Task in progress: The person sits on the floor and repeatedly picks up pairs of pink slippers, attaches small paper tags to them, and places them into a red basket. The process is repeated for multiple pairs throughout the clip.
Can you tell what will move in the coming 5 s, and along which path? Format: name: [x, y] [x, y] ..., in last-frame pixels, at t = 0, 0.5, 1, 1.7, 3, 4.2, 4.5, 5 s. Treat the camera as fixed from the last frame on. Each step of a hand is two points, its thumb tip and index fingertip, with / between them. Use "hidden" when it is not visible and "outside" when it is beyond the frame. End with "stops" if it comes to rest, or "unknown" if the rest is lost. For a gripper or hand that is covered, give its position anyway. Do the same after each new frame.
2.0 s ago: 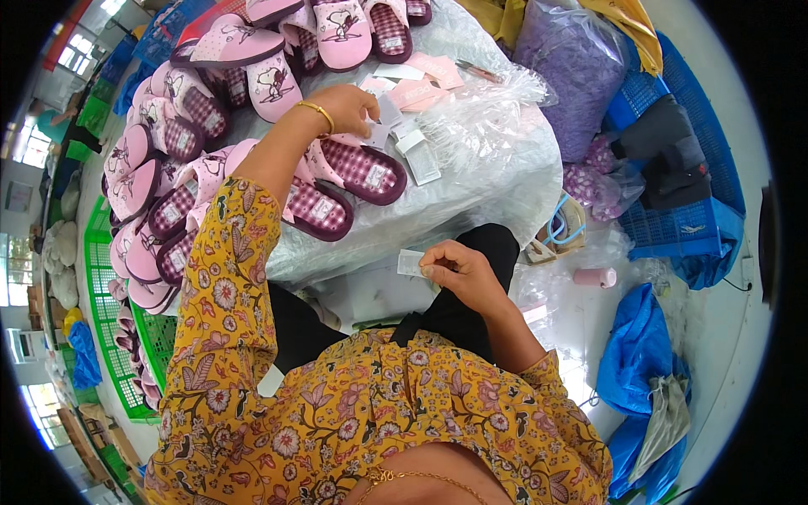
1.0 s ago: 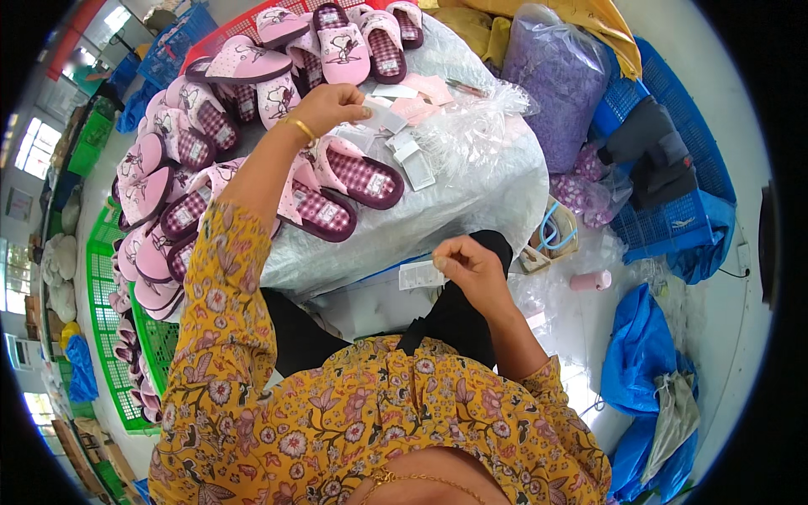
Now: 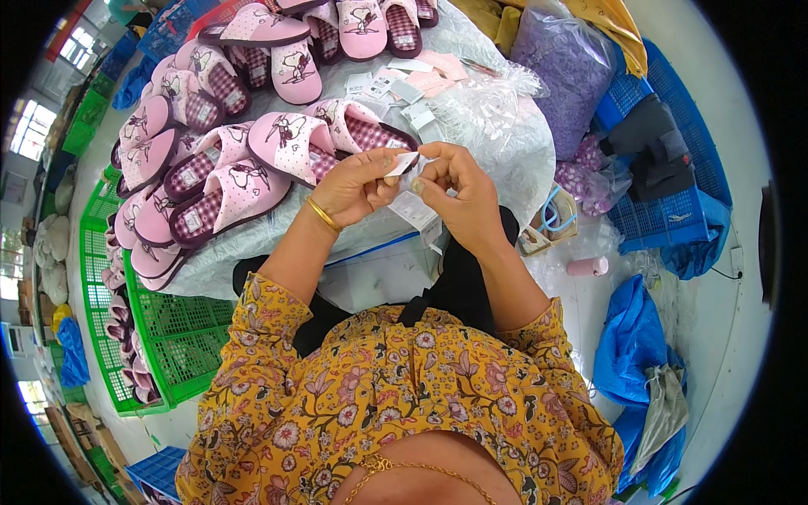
bunch of paper tags on a string: [413, 210] [415, 213] [406, 227] [397, 231] [399, 252] [400, 228] [370, 248] [415, 239]
white paper tag: [403, 164] [410, 187] hidden hidden hidden hidden hidden hidden
left hand: [390, 158]/[409, 156] [404, 178]/[417, 176] [406, 200]/[408, 197] [393, 197]/[394, 195] [395, 240]/[407, 227] [386, 252]/[380, 207] [404, 251]/[386, 190] [359, 173]/[366, 153]
right hand: [418, 186]/[422, 156] [424, 189]/[423, 171] [413, 207]/[418, 198] [413, 232]/[414, 218] [419, 130]/[418, 128] [426, 186]/[425, 174] [383, 214]/[377, 202] [409, 139]/[409, 133]

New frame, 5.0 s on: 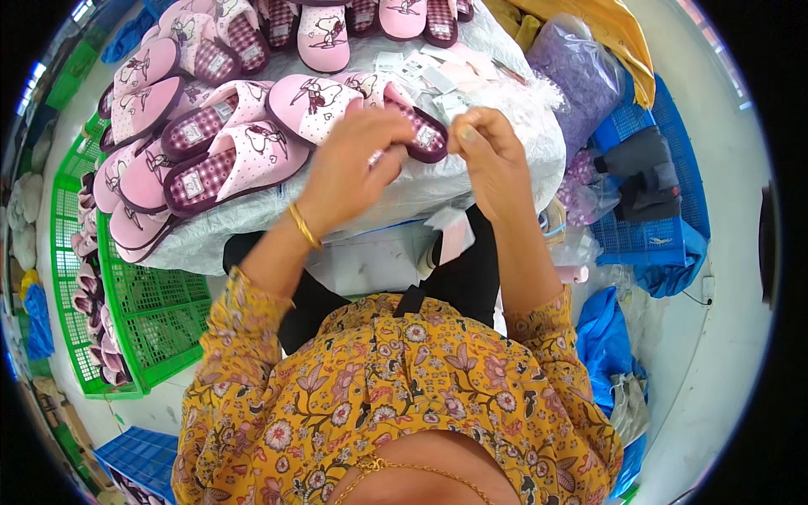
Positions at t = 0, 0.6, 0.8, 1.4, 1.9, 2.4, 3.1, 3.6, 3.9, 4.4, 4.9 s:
bunch of paper tags on a string: [452, 232] [387, 220] [402, 218] [406, 215] [406, 215] [407, 217] [410, 213] [402, 213] stops
pink slipper with plaid insole: [399, 111] [390, 114] [389, 115] [389, 117] [389, 118] [388, 118] [403, 124] [396, 93] stops
pink slipper with plaid insole: [328, 119] [328, 119] [328, 119] [328, 119] [328, 119] [328, 119] [328, 119] [334, 135] stops
left hand: [396, 155]/[408, 135] [372, 119]/[371, 114] [366, 122]/[374, 115] [365, 125]/[367, 124] [365, 124]/[367, 123] [365, 122]/[367, 122] [379, 93]/[391, 86] [337, 123]/[345, 122] [330, 127]/[344, 126] [333, 126]/[344, 120] [335, 123]/[344, 117]
right hand: [462, 131]/[460, 124] [397, 133]/[403, 121] [395, 138]/[402, 121] [393, 137]/[390, 121] [394, 135]/[390, 119] [382, 131]/[386, 114] [389, 107]/[387, 110] [369, 143]/[366, 120] [368, 141]/[365, 120] [364, 132]/[359, 119] [359, 128]/[360, 117]

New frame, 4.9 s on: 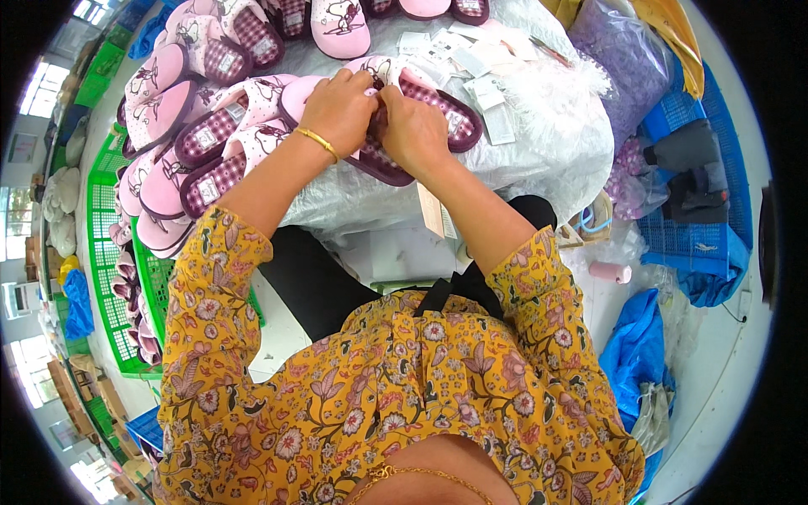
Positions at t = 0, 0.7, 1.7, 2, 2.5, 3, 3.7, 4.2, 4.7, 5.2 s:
bunch of paper tags on a string: [434, 212] [435, 210] [430, 144] [430, 152] [425, 125] [415, 109] [412, 117] [408, 127] [406, 130] [414, 117]
left hand: [360, 114]/[369, 107] [357, 112]/[363, 106] [391, 99]/[383, 90] [392, 91]/[387, 94] [399, 98]/[406, 99] [398, 109]/[401, 103] [397, 116]/[400, 109] [399, 121]/[401, 116] [399, 126]/[399, 119] [352, 111]/[348, 102]
right hand: [385, 118]/[386, 106] [397, 143]/[415, 125] [424, 126]/[427, 121] [419, 122]/[416, 114] [426, 109]/[426, 96] [416, 111]/[425, 86] [414, 117]/[422, 92] [411, 122]/[417, 100] [413, 126]/[416, 102] [427, 127]/[435, 104]

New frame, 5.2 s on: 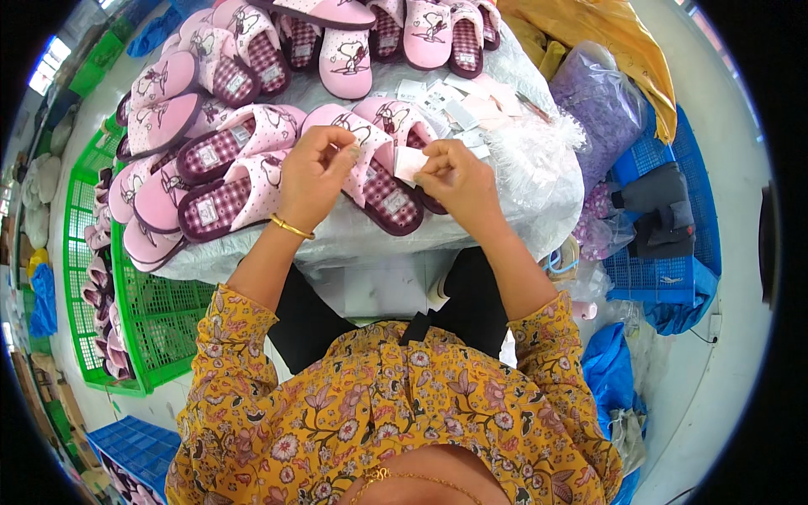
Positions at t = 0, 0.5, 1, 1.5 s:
bunch of paper tags on a string: [410, 164] [401, 181] [402, 193] [438, 190]
pink slipper with plaid insole: [408, 133] [403, 148] [406, 144] [452, 115]
left hand: [354, 153]/[351, 143] [368, 194]/[351, 180] [353, 181]/[348, 171] [348, 187]/[339, 175]
right hand: [420, 175]/[430, 154] [392, 153]/[383, 132] [386, 155]/[395, 129] [456, 132]/[457, 119]

